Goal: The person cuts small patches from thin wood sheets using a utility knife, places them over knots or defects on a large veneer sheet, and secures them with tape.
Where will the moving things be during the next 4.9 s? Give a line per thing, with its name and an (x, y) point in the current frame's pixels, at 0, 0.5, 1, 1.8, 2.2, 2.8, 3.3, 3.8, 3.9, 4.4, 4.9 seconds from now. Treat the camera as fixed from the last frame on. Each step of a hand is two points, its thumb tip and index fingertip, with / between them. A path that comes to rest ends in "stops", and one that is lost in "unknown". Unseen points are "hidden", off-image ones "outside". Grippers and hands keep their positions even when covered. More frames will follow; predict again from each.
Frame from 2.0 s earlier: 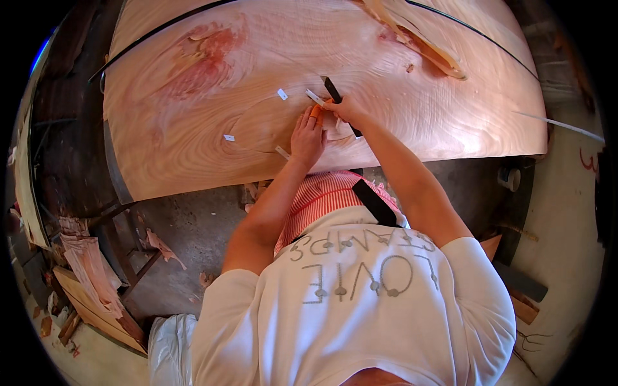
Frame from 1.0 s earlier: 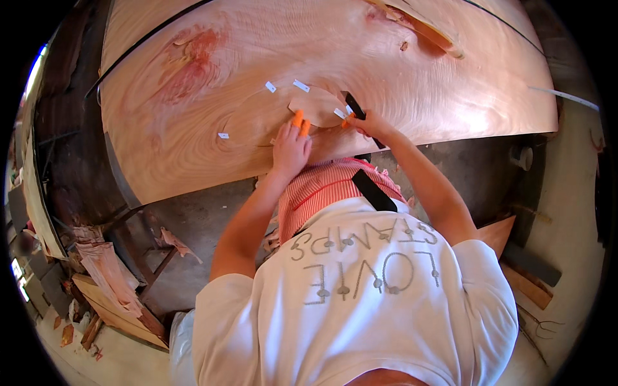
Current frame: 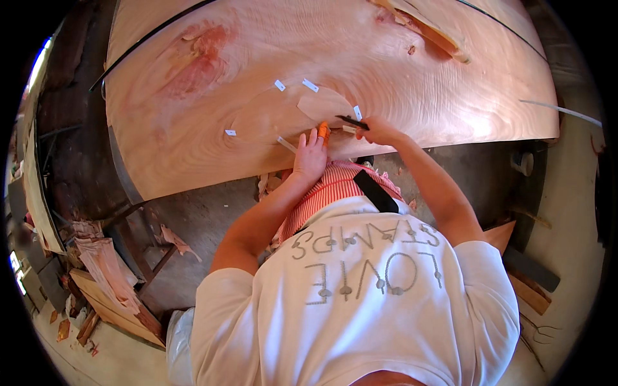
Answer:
black utility knife: (359, 124) (318, 101) (314, 101) (274, 97) (361, 88) (401, 113) (471, 108) (491, 97) (490, 99) (493, 105) (468, 77)
large veneer sheet: (315, 70) (315, 70) (315, 70) (315, 70) (315, 70) (329, 65) (367, 56) (399, 59) (401, 59) (395, 46) (392, 49)
short white tape strip: (349, 129) (298, 106) (306, 107) (246, 104) (250, 100) (250, 100) hidden hidden hidden hidden hidden
left hand: (327, 158)/(321, 143) (311, 137)/(302, 116) (314, 134)/(302, 109) (260, 119)/(251, 102) (243, 128)/(236, 114) (209, 143)/(187, 132) (291, 91)/(279, 70) (396, 100)/(386, 74) (395, 103)/(385, 77) (400, 109)/(389, 83) (401, 94)/(388, 80)
right hand: (355, 133)/(357, 136) (309, 111)/(312, 110) (318, 104)/(320, 101) (261, 101)/(268, 108) (357, 92)/(352, 82) (411, 117)/(407, 98) (475, 116)/(478, 102) (494, 104)/(496, 91) (493, 106)/(495, 93) (493, 110)/(496, 95) (463, 68)/(457, 66)

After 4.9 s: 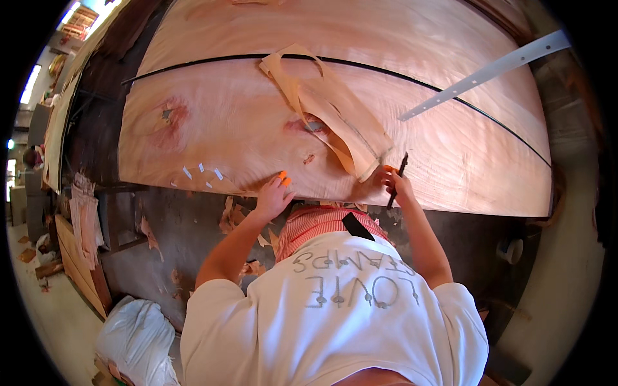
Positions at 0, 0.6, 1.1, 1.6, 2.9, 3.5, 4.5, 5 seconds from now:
black utility knife: (398, 179) (400, 177) (406, 194) (420, 196) (390, 149) (379, 127) (300, 140) (351, 138)
veneer offcut with several cutouts: (330, 109) (337, 113) (342, 129) (318, 181) (304, 168) (296, 152) (291, 161) (291, 161)
left hand: (293, 195)/(288, 180) (266, 146)/(258, 131) (340, 110)/(351, 96) (299, 200)/(288, 190) (267, 151)/(264, 149) (277, 121)/(275, 114) (285, 132)/(282, 119) (290, 133)/(280, 118)
right hand: (394, 170)/(389, 167) (391, 165)/(394, 161) (390, 195)/(395, 182) (413, 194)/(415, 189) (377, 152)/(378, 150) (369, 130)/(376, 130) (310, 153)/(303, 138) (370, 137)/(358, 138)

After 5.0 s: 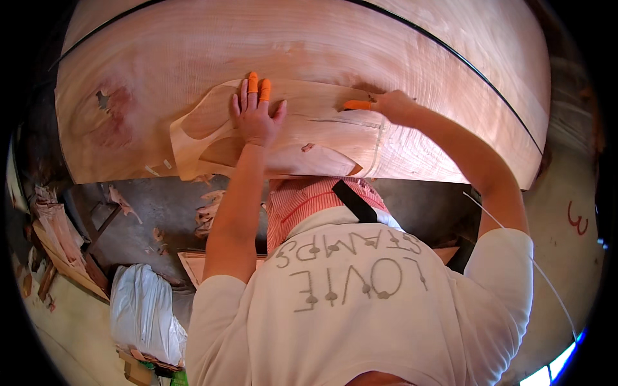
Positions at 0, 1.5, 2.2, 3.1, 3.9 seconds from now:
black utility knife: (359, 106) (365, 111) (401, 116) (362, 92) (363, 97)
veneer offcut with several cutouts: (280, 130) (280, 130) (280, 130) (275, 134) (242, 185)
left hand: (282, 101)/(267, 82) (297, 105)/(299, 84) (294, 105)/(296, 83) (287, 110)/(280, 85) (233, 215)/(226, 213)
right hand: (384, 108)/(368, 107) (371, 126)/(369, 117) (387, 112)/(392, 108) (355, 97)/(350, 94) (354, 97)/(353, 95)

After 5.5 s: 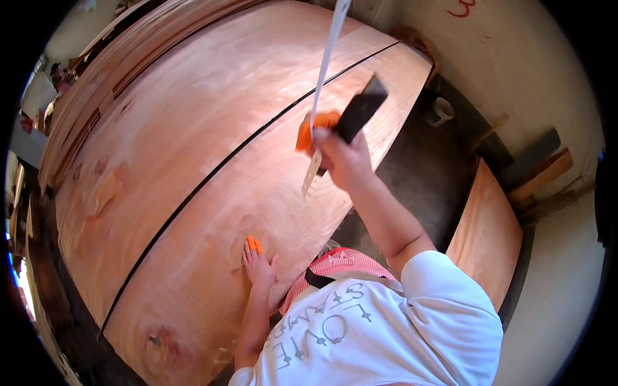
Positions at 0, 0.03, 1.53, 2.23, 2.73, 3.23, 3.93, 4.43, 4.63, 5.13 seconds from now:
black utility knife: (353, 120) (351, 110) (288, 216) (248, 226) (263, 222) (278, 223) (251, 244) (292, 237) (333, 259) (375, 296)
long white perforated tape: (326, 63) (321, 59) (347, 36) stops
short white tape strip: hidden hidden (266, 229) (234, 243) (252, 240) (270, 238) (230, 262) (229, 267) stops
left hand: (276, 256)/(257, 240) (275, 257)/(256, 241) (283, 243)/(268, 228) (256, 255)/(242, 247) (252, 251)/(246, 247) (276, 261)/(263, 250) (256, 270)/(244, 265) (248, 279)/(230, 271) (231, 321)/(214, 320) (285, 371)/(274, 370)
right hand: (310, 134)/(301, 131) (313, 110)/(305, 111) (289, 224)/(293, 222) (249, 237)/(252, 237) (265, 232)/(271, 233) (280, 232)/(284, 230) (246, 256)/(250, 251) (287, 243)/(286, 244) (327, 261)/(326, 265) (368, 304)/(376, 303)

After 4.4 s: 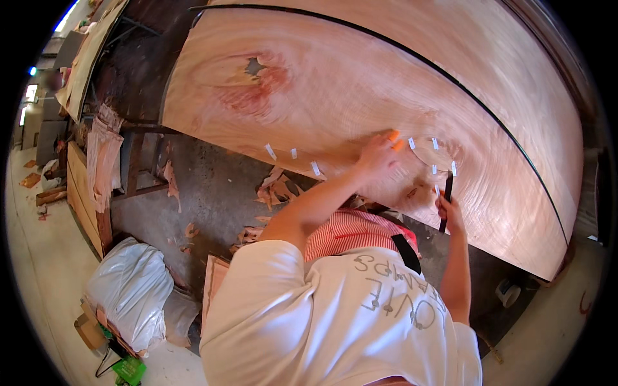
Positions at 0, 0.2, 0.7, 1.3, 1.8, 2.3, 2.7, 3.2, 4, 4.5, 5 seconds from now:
black utility knife: (447, 199) (435, 243) (395, 289) (365, 217) (353, 151) (358, 155) (366, 25) outside (292, 48) (312, 99) (281, 114)
large veneer sheet: (420, 150) (420, 150) (420, 150) (415, 145) (385, 124) (380, 117) (366, 118) stops
wide veneer offcut with two cutouts: hidden hidden hidden hidden hidden outside outside outside outside (273, 39) (236, 68)
left hand: (396, 164)/(398, 143) (338, 157)/(334, 137) (281, 229)/(275, 216) (245, 219)/(242, 207) (222, 125)/(215, 108) (219, 100)/(214, 85) (247, 49)/(232, 41) (247, 52)/(234, 42) (256, 44)/(265, 47) (243, 50)/(244, 51) (168, 60)/(175, 56)
right hand: (442, 196)/(436, 193) (432, 238)/(426, 238) (386, 286)/(385, 291) (366, 223)/(365, 212) (360, 162)/(364, 139) (360, 164)/(365, 144) (356, 21)/(354, 20) outside (287, 50)/(292, 44) (302, 98)/(307, 95) (276, 115)/(277, 114)

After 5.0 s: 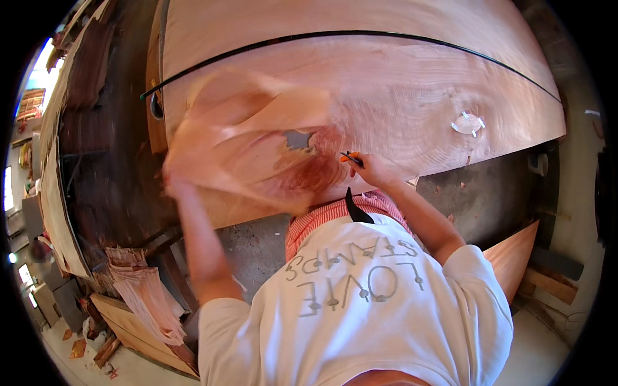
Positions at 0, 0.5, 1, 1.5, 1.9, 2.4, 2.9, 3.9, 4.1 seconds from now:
black utility knife: (354, 160) (359, 156) (363, 152) (365, 136) (307, 150) (295, 148) (344, 160) (286, 124) (299, 117)
wide veneer offcut with two cutouts: (246, 135) (119, 147) (268, 123) (264, 131) (267, 136) stops
left hand: (169, 168)/(172, 159) (125, 144)/(121, 145) (309, 162)/(312, 153) (304, 148)/(292, 129) (271, 139)/(260, 127) (275, 142)/(270, 128) (281, 143)/(268, 130) stops
right hand: (352, 164)/(348, 162) (352, 160)/(348, 157) (352, 138)/(351, 145) (356, 141)/(362, 135) (313, 159)/(313, 156) (302, 162)/(303, 157) (359, 163)/(353, 163) (302, 112)/(296, 117) (318, 107)/(301, 116)

